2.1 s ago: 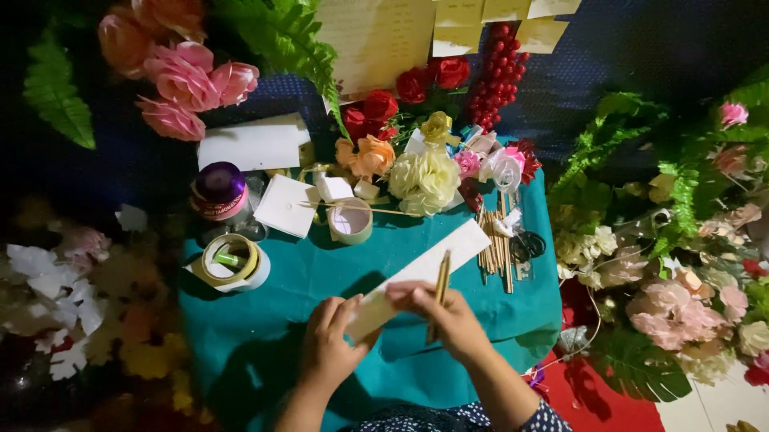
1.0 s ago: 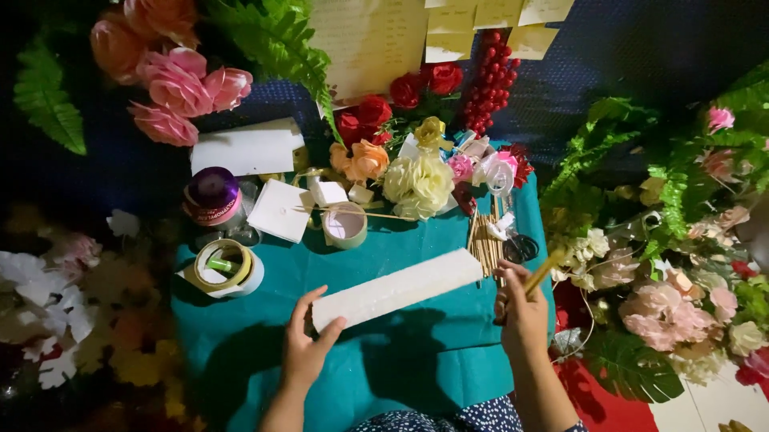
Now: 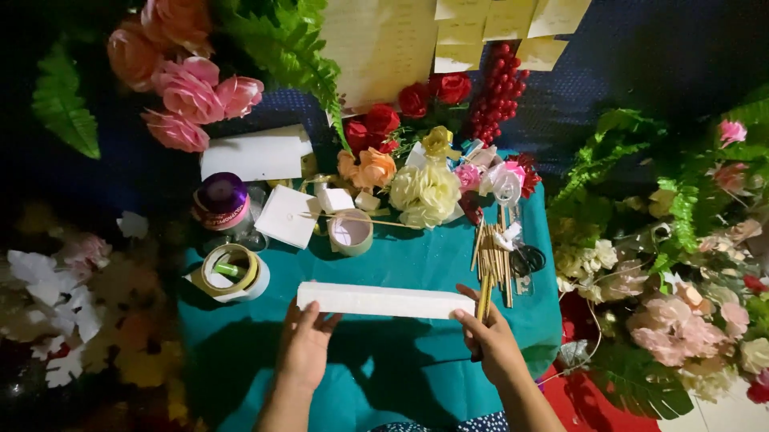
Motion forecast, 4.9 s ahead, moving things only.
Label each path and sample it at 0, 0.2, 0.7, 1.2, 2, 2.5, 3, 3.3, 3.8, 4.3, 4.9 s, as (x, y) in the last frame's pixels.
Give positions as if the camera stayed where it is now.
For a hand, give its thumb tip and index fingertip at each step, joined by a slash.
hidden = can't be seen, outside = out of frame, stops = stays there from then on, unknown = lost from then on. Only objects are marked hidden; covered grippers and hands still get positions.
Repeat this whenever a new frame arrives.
long white foam block: (386, 301) (379, 297) (334, 301) (344, 303) (341, 304) (342, 304) (338, 303) (327, 302) stops
yellow utility knife: (483, 310) (467, 317) (456, 310) (436, 311) (444, 307) (447, 302) (450, 305) (444, 325) (451, 304) (456, 300) (459, 300)
left hand: (314, 302)/(312, 285) (345, 310)/(330, 284) (345, 315)/(317, 295) (351, 323)/(324, 297) (347, 322)/(327, 298) (347, 323)/(330, 297) (351, 320)/(340, 299) (349, 317)/(338, 300) (346, 319)/(339, 300) (349, 321)/(342, 302) (350, 323)/(347, 303)
right hand: (457, 309)/(457, 287) (455, 309)/(443, 305) (449, 324)/(447, 297) (438, 322)/(424, 308) (448, 318)/(428, 312) (452, 315)/(431, 311) (458, 323)/(436, 316) (446, 338)/(434, 318) (459, 320)/(439, 326) (463, 316)/(440, 311) (466, 315)/(453, 333)

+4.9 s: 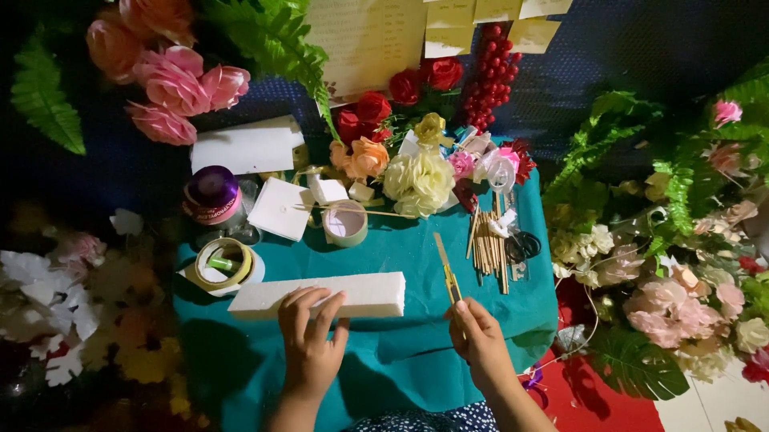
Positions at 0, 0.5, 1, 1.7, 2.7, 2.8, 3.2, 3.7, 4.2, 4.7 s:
long white foam block: (321, 295) (322, 296) (333, 295) (358, 265) stops
yellow utility knife: (453, 288) (451, 290) (466, 298) (464, 299) (448, 292) (445, 291) (451, 294) (450, 294) (449, 296) (450, 289)
left hand: (345, 313)/(341, 293) (345, 314)/(343, 296) (363, 300)/(366, 270) (372, 275)/(379, 247) (363, 285)/(347, 254) (363, 285)/(349, 255) (362, 285)/(352, 260) stops
right hand: (460, 302)/(448, 321) (456, 303)/(446, 329) (473, 295)/(455, 328) (465, 303)/(450, 329) (450, 307)/(439, 295) (447, 302)/(436, 306) (453, 302)/(447, 324) (453, 303)/(445, 323) (451, 305)/(437, 321) (442, 304)/(441, 297)

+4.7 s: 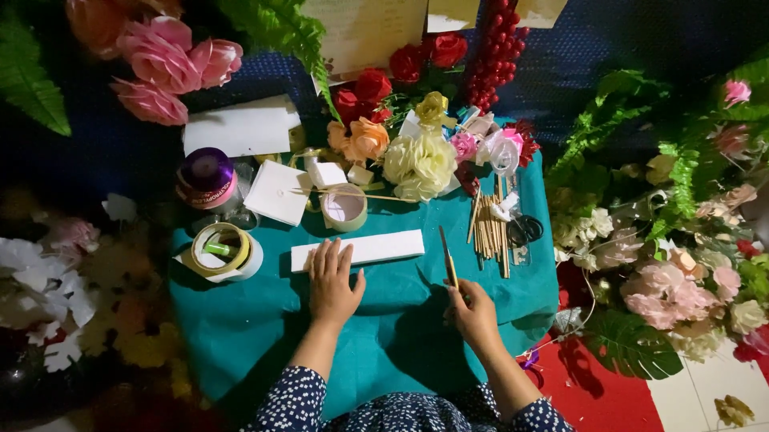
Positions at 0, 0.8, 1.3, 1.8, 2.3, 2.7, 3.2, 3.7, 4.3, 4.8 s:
yellow utility knife: (452, 275) (437, 277) (437, 277) (437, 277) (437, 278) (437, 278) (437, 277) (437, 278) (463, 271) (460, 275)
right hand: (444, 290)/(443, 283) (439, 297)/(438, 276) (438, 298)/(438, 276) (437, 299)/(439, 277) (438, 298)/(439, 278) (439, 300)/(439, 279) (438, 299)/(439, 278) (438, 299)/(439, 278) (464, 286)/(456, 280) (462, 271)/(457, 317)

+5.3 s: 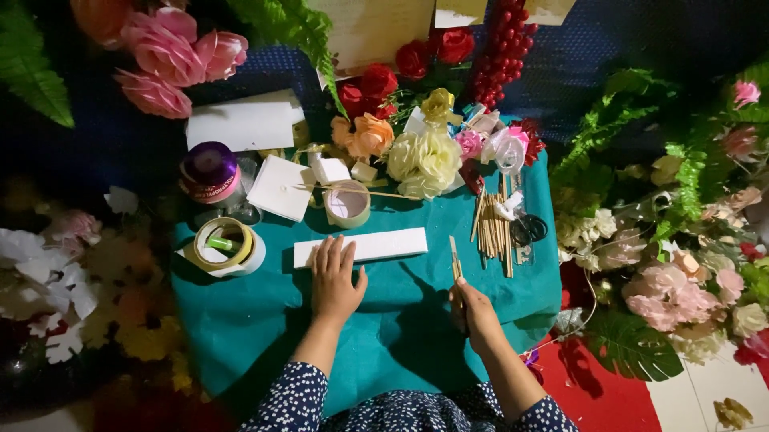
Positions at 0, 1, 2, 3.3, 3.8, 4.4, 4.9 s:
long white foam block: (361, 247) (361, 247) (369, 256) (381, 240) stops
yellow utility knife: (458, 276) (462, 254) (463, 256) (457, 254) (444, 261) (417, 267) (419, 268)
left hand: (360, 268)/(354, 245) (358, 269)/(346, 237) (317, 274)/(314, 252) (380, 279)/(371, 244) stops
right hand: (459, 278)/(448, 301) (461, 256)/(447, 256) (462, 255)/(448, 257) (456, 262)/(444, 276) (440, 278)/(431, 274) (425, 289)/(422, 268) (428, 293)/(422, 266)

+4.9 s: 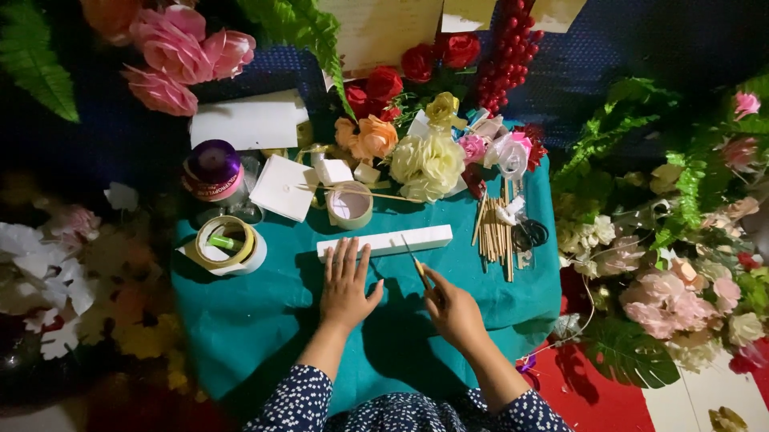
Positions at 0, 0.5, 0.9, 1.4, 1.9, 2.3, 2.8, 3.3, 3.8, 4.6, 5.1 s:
yellow utility knife: (422, 271) (439, 264) (432, 255) (426, 258) stops
right hand: (430, 296)/(424, 269) (442, 289)/(440, 267) (438, 275)/(437, 259) (435, 277)/(431, 260) (437, 280)/(432, 264) (437, 280)/(432, 265) (436, 280)/(431, 265) (436, 280)/(431, 263) (440, 283)/(432, 266) (434, 280)/(429, 265) (432, 280)/(429, 265)

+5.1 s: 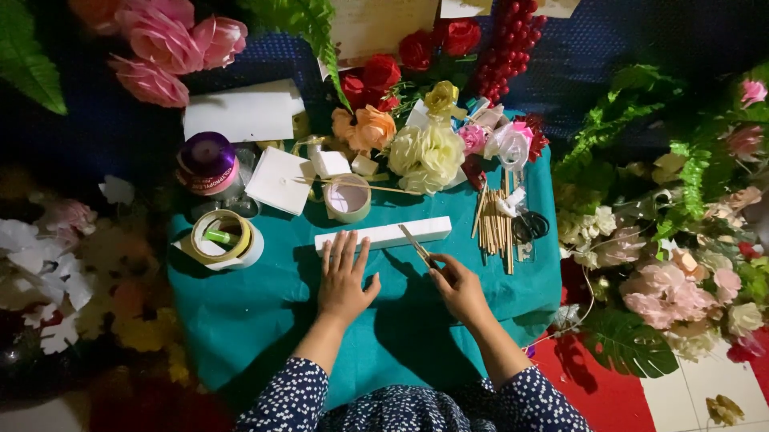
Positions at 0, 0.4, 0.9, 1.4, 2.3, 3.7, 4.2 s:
yellow utility knife: (424, 254) (423, 253) (417, 254) (409, 254) (397, 261) (418, 261) (417, 257)
right hand: (430, 274)/(428, 259) (425, 272)/(424, 259) (419, 274)/(419, 260) (406, 274)/(409, 263) (390, 269)/(399, 261) (418, 280)/(418, 262) (423, 276)/(418, 263)

